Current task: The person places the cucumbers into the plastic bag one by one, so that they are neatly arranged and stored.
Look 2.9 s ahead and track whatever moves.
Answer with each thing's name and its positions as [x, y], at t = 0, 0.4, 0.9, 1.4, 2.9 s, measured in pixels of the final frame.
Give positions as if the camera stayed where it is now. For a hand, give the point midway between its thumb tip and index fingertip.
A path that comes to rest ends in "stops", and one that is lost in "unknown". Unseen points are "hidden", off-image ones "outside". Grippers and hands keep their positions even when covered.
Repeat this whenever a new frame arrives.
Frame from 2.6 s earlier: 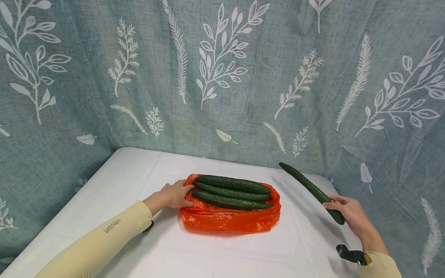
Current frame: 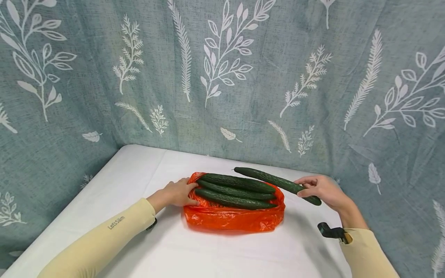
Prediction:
long dark green cucumber: [279, 181] [271, 185] [260, 187] [250, 190] hidden
right hand: [298, 186] [291, 188] [281, 190] [270, 191] unknown

